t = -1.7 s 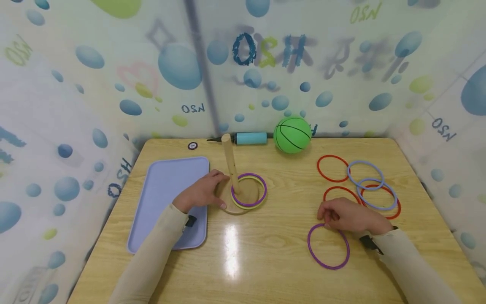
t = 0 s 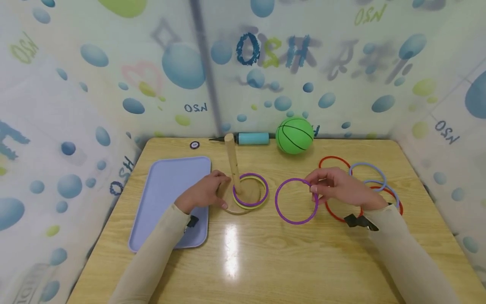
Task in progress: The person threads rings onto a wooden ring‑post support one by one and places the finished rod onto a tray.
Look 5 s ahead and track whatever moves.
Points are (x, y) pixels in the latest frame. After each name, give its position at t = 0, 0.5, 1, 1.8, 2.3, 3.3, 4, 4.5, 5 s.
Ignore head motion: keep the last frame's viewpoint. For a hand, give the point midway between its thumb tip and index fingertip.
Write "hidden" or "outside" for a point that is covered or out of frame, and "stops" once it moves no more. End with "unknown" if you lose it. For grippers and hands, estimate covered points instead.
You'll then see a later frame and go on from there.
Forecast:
purple ring: (296, 201) (282, 175) (267, 153) (241, 146) (243, 164) (253, 184) stops
right hand: (304, 188) (295, 165) (282, 146) (257, 139) (255, 157) (262, 175) (272, 179) (294, 178) (322, 181)

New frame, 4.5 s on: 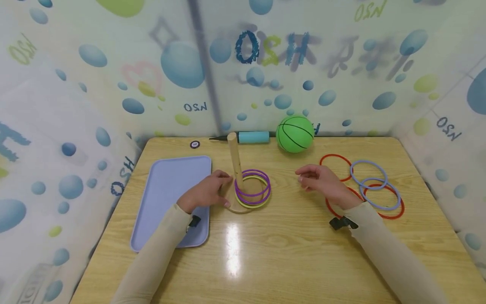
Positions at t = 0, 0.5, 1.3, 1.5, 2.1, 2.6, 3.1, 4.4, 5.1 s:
red ring: (345, 203) (345, 203) (345, 204) (346, 211) (334, 204) (318, 193) (307, 184) (245, 142) (244, 156)
right hand: (294, 176) (323, 179) (337, 189) (336, 190) (331, 189) (324, 181) (315, 174) (264, 139) (259, 153)

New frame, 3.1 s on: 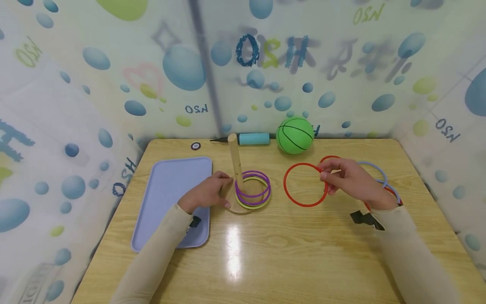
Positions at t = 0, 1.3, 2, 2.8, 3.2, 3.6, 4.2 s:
red ring: (306, 185) (246, 142) (245, 157) (252, 180) (254, 184) stops
right hand: (314, 175) (264, 140) (259, 154) (262, 175) (264, 180) (267, 181) (294, 168)

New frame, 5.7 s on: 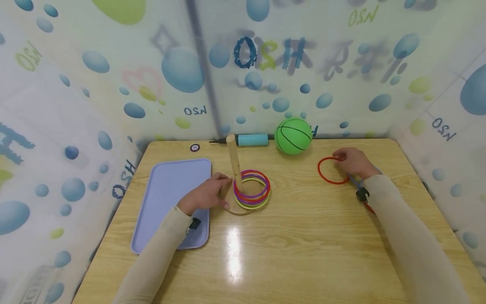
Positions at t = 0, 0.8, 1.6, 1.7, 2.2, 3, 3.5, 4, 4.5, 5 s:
red ring: (334, 171) (324, 173) (310, 168) (308, 167) (298, 165) (261, 137) (237, 147) (244, 167) (251, 179) (253, 183)
right hand: (331, 160) (328, 161) (317, 157) (316, 157) (308, 154) (278, 130) (252, 141) (255, 160) (260, 170) (262, 176)

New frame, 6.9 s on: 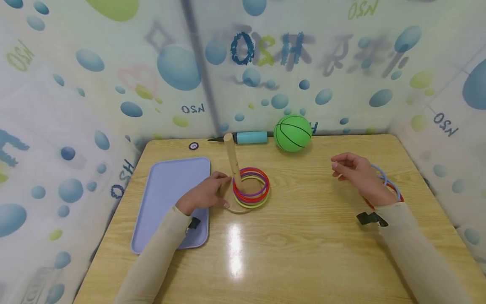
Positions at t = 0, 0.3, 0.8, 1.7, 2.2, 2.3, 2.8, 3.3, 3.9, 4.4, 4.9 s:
light blue ring: (368, 177) (368, 177) (368, 177) (364, 178) (358, 175) (357, 172) (344, 166) (319, 156) (280, 141) (242, 140) (239, 153)
right hand: (328, 162) (351, 157) (371, 158) (372, 169) (367, 165) (364, 164) (354, 155) (330, 146) (296, 130) (259, 129) (251, 143)

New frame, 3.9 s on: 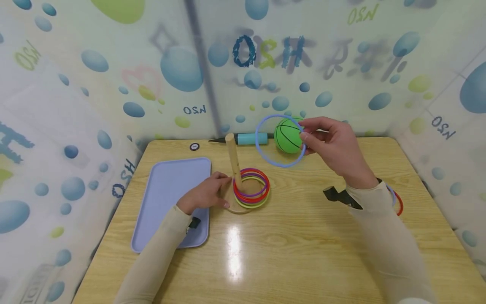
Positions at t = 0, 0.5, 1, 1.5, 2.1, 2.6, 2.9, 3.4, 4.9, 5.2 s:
light blue ring: (281, 141) (244, 140) (241, 153) (247, 172) (252, 182) stops
right hand: (296, 130) (260, 130) (252, 143) (257, 162) (261, 174) (272, 177) (284, 180) (313, 184) (372, 175) (372, 180)

